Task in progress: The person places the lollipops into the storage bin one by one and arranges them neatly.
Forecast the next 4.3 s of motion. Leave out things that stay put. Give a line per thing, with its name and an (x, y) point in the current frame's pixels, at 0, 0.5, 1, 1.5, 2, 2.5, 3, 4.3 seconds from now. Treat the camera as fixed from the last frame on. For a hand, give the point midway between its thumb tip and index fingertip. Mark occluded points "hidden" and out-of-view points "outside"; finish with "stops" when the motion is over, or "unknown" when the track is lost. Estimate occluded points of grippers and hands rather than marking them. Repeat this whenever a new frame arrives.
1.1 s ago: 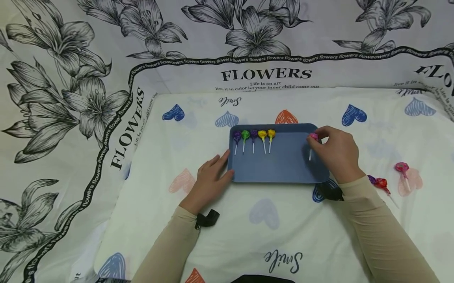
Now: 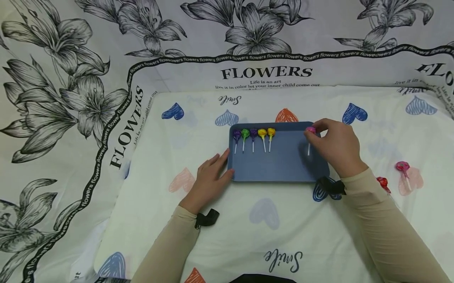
pink lollipop: (310, 134) (304, 133) (295, 133) (289, 132) (282, 133) (280, 135) stops
right hand: (306, 130) (301, 129) (291, 128) (284, 129) (277, 131) (276, 133) (275, 133) (284, 133)

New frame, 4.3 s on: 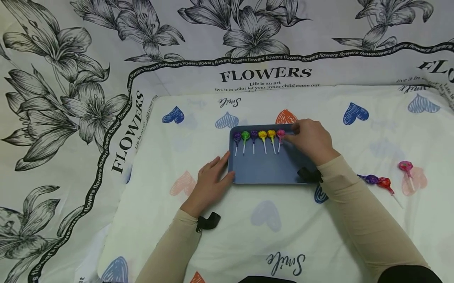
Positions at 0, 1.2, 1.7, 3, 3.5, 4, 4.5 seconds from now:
right hand: (283, 135) (308, 135) (315, 137) (341, 147) (351, 149) (369, 148) (388, 150)

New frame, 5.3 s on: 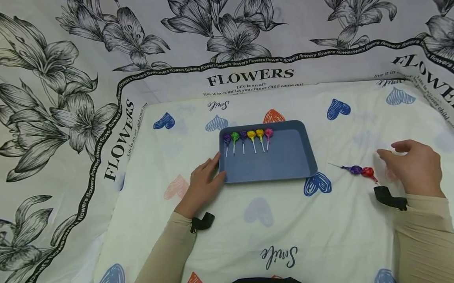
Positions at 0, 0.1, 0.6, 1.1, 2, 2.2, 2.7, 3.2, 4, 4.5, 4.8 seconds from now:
pink lollipop: hidden hidden (388, 157) (386, 156) (371, 148) (365, 146) (346, 140) (337, 135) (313, 126) (298, 124) (290, 127)
right hand: (388, 150) (389, 152) (387, 156) (387, 156) (369, 147) (362, 145) (343, 137) (333, 133) (308, 124) (293, 121) (285, 124)

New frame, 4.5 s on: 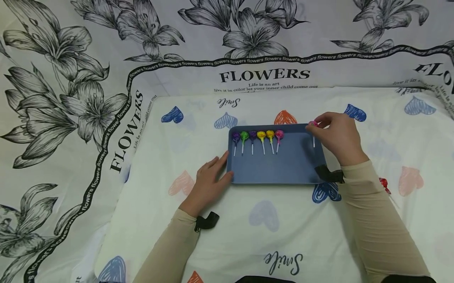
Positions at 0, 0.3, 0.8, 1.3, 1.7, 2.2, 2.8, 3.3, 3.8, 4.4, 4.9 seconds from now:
pink lollipop: (314, 128) (304, 130) (294, 133) (290, 137) stops
right hand: (307, 124) (299, 126) (289, 131) (286, 135) (284, 135) (283, 137) (290, 138) (299, 137) (308, 139) (324, 144) (343, 152)

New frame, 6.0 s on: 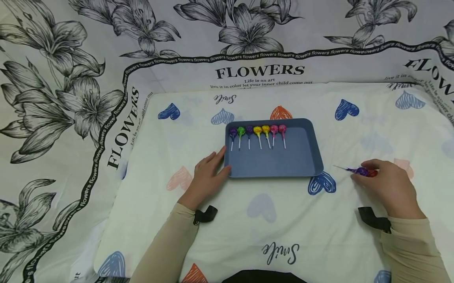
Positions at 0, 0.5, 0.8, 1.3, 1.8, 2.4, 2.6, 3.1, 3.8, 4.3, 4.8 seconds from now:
purple lollipop: (360, 171) (358, 169) (359, 166) (358, 154) (339, 143) (323, 135) (318, 133) (307, 132) (295, 130) (289, 132) (286, 133)
right hand: (357, 172) (357, 172) (358, 168) (354, 156) (338, 146) (321, 134) (317, 131) (306, 129) (293, 126) (286, 129) (286, 130)

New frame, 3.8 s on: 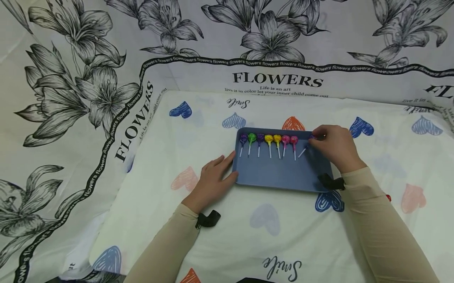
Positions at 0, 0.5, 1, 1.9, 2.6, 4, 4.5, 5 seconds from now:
purple lollipop: (310, 141) (303, 143) stops
right hand: (308, 137) (300, 140) (300, 141) (313, 143) (323, 149) (344, 169) (356, 176) (368, 186)

